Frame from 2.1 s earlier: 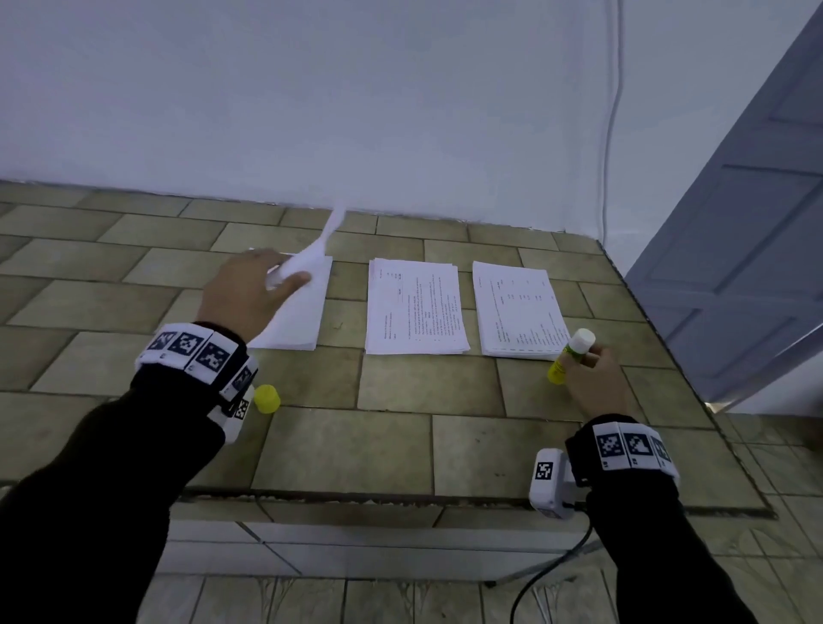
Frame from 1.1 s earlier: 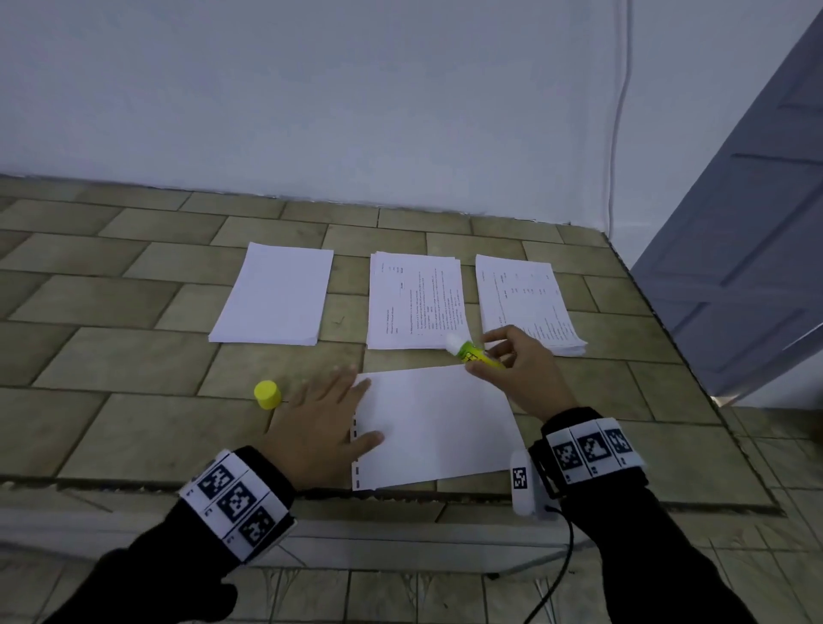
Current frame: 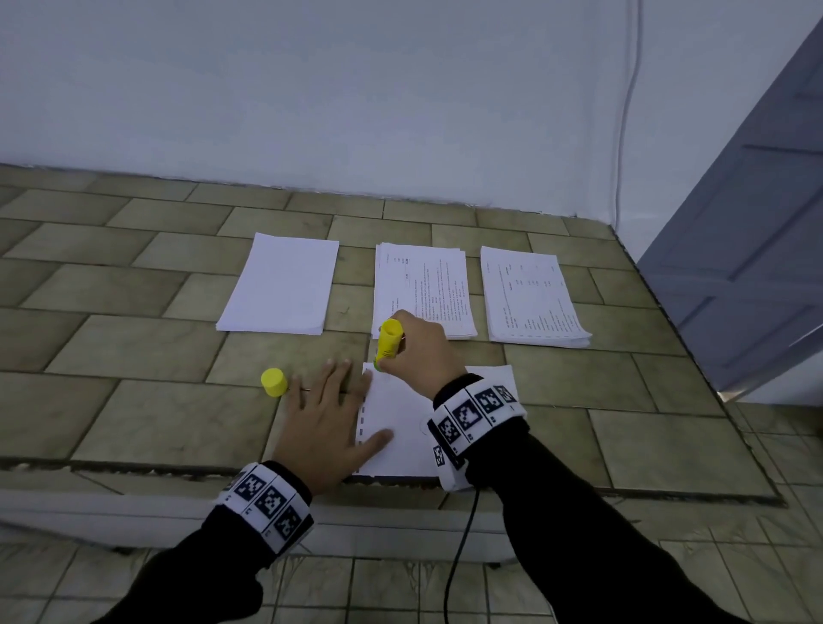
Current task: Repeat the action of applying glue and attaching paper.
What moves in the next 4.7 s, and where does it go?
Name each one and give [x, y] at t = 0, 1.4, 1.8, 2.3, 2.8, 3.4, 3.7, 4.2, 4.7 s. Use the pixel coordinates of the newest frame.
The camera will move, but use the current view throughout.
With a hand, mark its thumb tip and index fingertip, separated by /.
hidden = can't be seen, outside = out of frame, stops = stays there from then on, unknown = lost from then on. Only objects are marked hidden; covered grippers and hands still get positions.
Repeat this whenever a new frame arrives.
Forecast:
yellow glue stick: [387, 342] [394, 381] [515, 381] [398, 422] [466, 428] [468, 419] [379, 429] [392, 345] [449, 421]
left hand: [388, 423]/[362, 385] [395, 438]/[367, 371] [393, 432]/[369, 377] [366, 405]/[366, 383] [363, 414]/[366, 384] [364, 413]/[363, 381] [365, 405]/[362, 391] [360, 411]/[363, 384] [393, 431]/[365, 379]
right hand: [381, 360]/[386, 340] [388, 395]/[399, 389] [498, 394]/[509, 393] [389, 438]/[396, 423] [450, 445]/[455, 436] [452, 438]/[455, 417] [372, 447]/[371, 424] [390, 368]/[395, 351] [437, 442]/[444, 431]

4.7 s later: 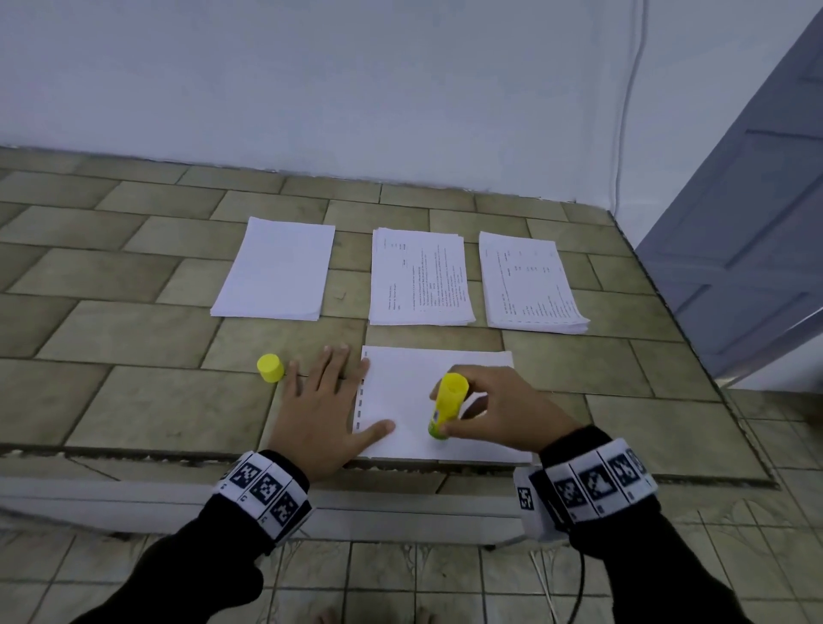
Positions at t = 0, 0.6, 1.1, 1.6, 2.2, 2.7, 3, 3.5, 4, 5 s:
yellow glue stick: [447, 405] [448, 336] [509, 404] [507, 346] [530, 367] [586, 330] stops
printed sheet with table columns: [529, 280] [529, 280] [529, 280] [529, 280] [529, 280] [529, 280] [529, 280] [526, 276] [501, 255] [427, 376]
left hand: [391, 416]/[362, 365] [391, 418]/[365, 355] [382, 417]/[356, 351] [385, 420]/[358, 347] [382, 418]/[354, 364] [375, 413]/[349, 364] [373, 407]/[347, 361] [371, 408]/[347, 364] [367, 392]/[345, 338] [347, 367]/[361, 353]
right hand: [436, 426]/[442, 415] [442, 360]/[447, 348] [490, 424]/[488, 401] [494, 366]/[498, 355] [534, 367]/[536, 356] [573, 338]/[599, 328] [528, 364]/[547, 386] [497, 317]/[525, 308] [498, 287]/[513, 276] [503, 390]/[496, 366]

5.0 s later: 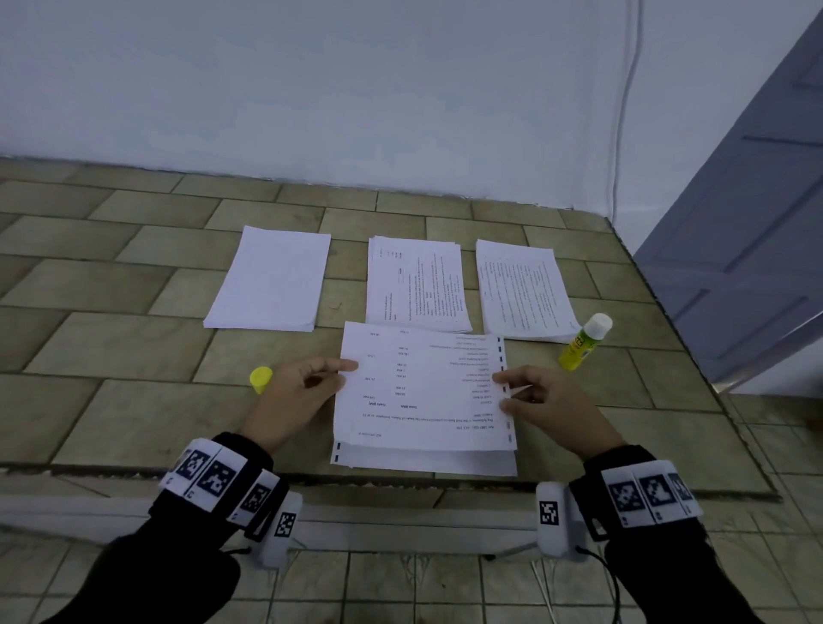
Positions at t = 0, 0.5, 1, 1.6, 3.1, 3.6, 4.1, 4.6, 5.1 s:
printed sheet with table columns: [423, 389] [425, 408] [425, 407] [426, 408] [429, 414] stops
left hand: [342, 379]/[356, 366] [351, 408]/[361, 385] [355, 416]/[363, 392] [354, 420]/[362, 395] [375, 405]/[368, 376] [376, 405]/[369, 372] [376, 406]/[368, 375] [378, 397]/[363, 376] [389, 403]/[356, 362]
right hand: [501, 402]/[493, 378] [497, 423]/[489, 399] [502, 424]/[492, 402] [501, 426]/[493, 402] [489, 389]/[511, 365] [430, 404]/[442, 361] [392, 411]/[410, 389] [494, 383]/[500, 351] [487, 366]/[484, 358]

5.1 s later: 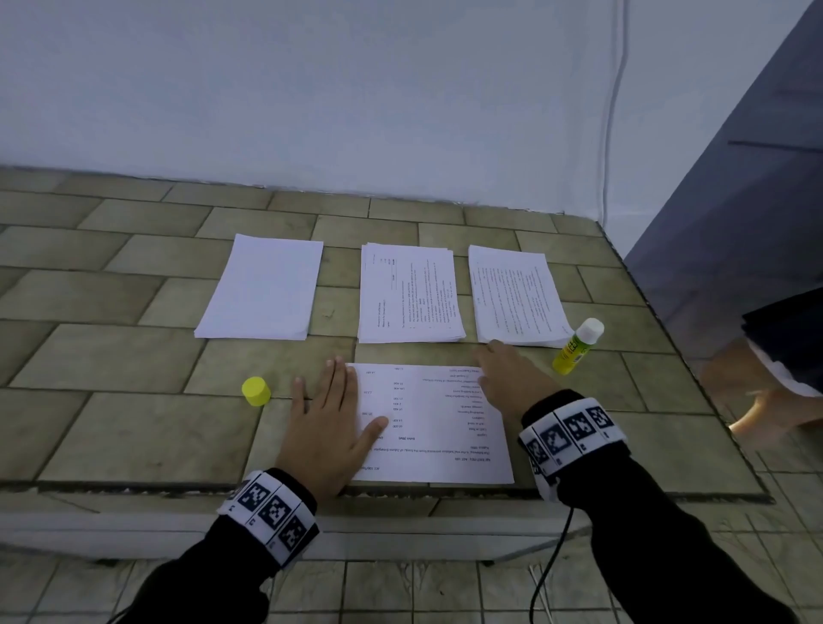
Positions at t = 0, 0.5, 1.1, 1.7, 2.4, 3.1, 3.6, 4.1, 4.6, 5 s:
yellow glue stick: [577, 346] [577, 346] [577, 346] [577, 346] [564, 341] [547, 343] [540, 345] [488, 351] [418, 356] [377, 346]
printed sheet with table columns: [426, 422] [428, 308] [409, 292] stops
blank white sheet with dashed edge: [262, 287] [262, 287] [262, 287] [262, 287] [264, 285] [304, 242] [428, 427] [424, 424] [417, 417] [421, 417]
left hand: [383, 412]/[349, 370] [384, 415]/[348, 363] [381, 411]/[358, 369] [363, 362]/[354, 338] [299, 326]/[271, 295] [311, 264]/[298, 240] [371, 474]/[404, 433] [377, 450]/[359, 387] [367, 425]/[351, 373] [368, 429]/[349, 381]
right hand: [480, 372]/[477, 364] [508, 296]/[507, 299] [442, 323]/[450, 312] [457, 304]/[462, 293] [558, 340]/[580, 319] [540, 355]/[552, 334] [532, 354]/[543, 333] [480, 357]/[488, 327] [420, 363]/[427, 333] [376, 362]/[386, 350]

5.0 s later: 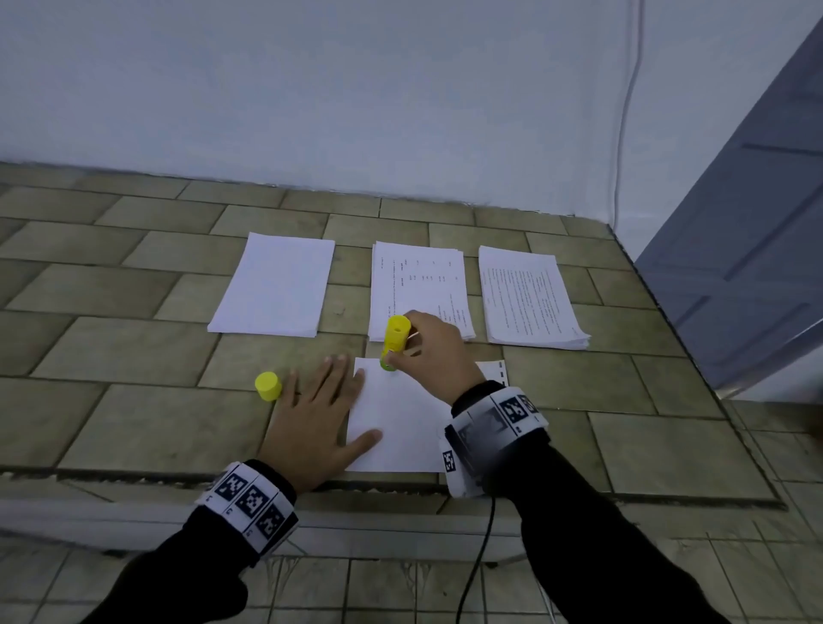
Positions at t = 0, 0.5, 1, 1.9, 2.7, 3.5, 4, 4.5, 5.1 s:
yellow glue stick: [393, 342] [384, 343] [512, 344] [410, 378] [384, 409] [509, 413] [426, 403] [365, 387] [421, 380]
left hand: [378, 425]/[359, 378] [380, 425]/[358, 380] [379, 425]/[360, 376] [383, 434]/[362, 375] [391, 449]/[358, 379] stops
right hand: [388, 360]/[398, 347] [376, 354]/[386, 336] [502, 349]/[511, 344] [404, 388]/[412, 381] [374, 425]/[379, 406] [499, 427]/[495, 413] [418, 418]/[420, 396] [363, 405]/[368, 387] [412, 396]/[422, 384]

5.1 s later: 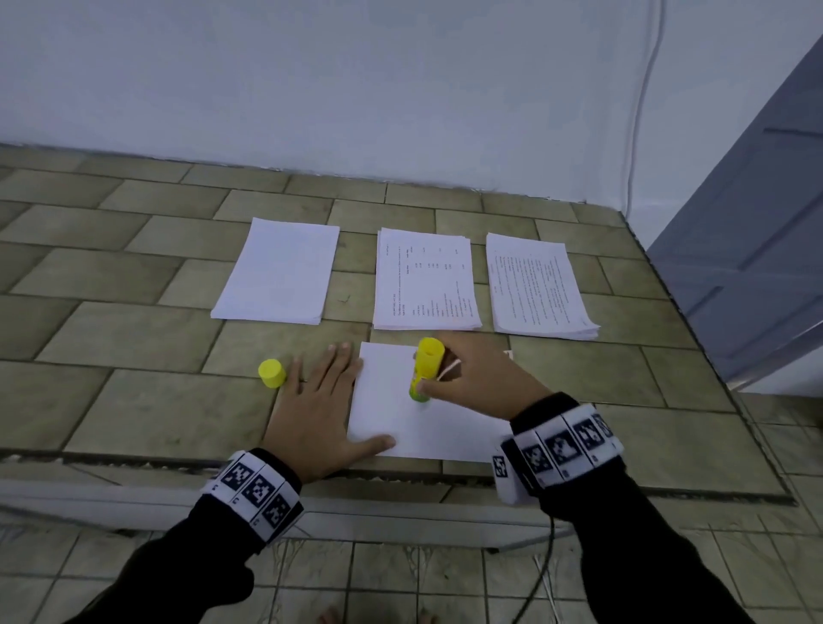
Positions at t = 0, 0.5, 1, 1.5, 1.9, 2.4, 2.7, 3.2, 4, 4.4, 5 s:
yellow glue stick: [426, 369] [442, 393] [458, 339] [507, 409] [503, 344] [523, 355] [551, 348] [589, 345] [596, 337] stops
printed sheet with dense text: [538, 284] [538, 284] [538, 284] [538, 284] [538, 284] [538, 284] [538, 284] [538, 284] [534, 281] [519, 265] [422, 375]
left hand: [392, 436]/[359, 358] [393, 436]/[363, 361] [392, 435]/[363, 362] [389, 429]/[356, 365] [388, 429]/[356, 366] [389, 431]/[357, 363] [388, 427]/[355, 365] [381, 426]/[354, 366] [378, 412]/[355, 361] [376, 411]/[359, 355] [345, 344]/[345, 328]
right hand: [417, 385]/[427, 373] [434, 411]/[434, 395] [456, 354]/[462, 348] [494, 427]/[490, 402] [495, 360]/[501, 347] [521, 361]/[522, 337] [541, 356]/[548, 338] [577, 357]/[596, 347] [509, 325]/[525, 319] [514, 299]/[527, 287] [468, 390]/[465, 366]

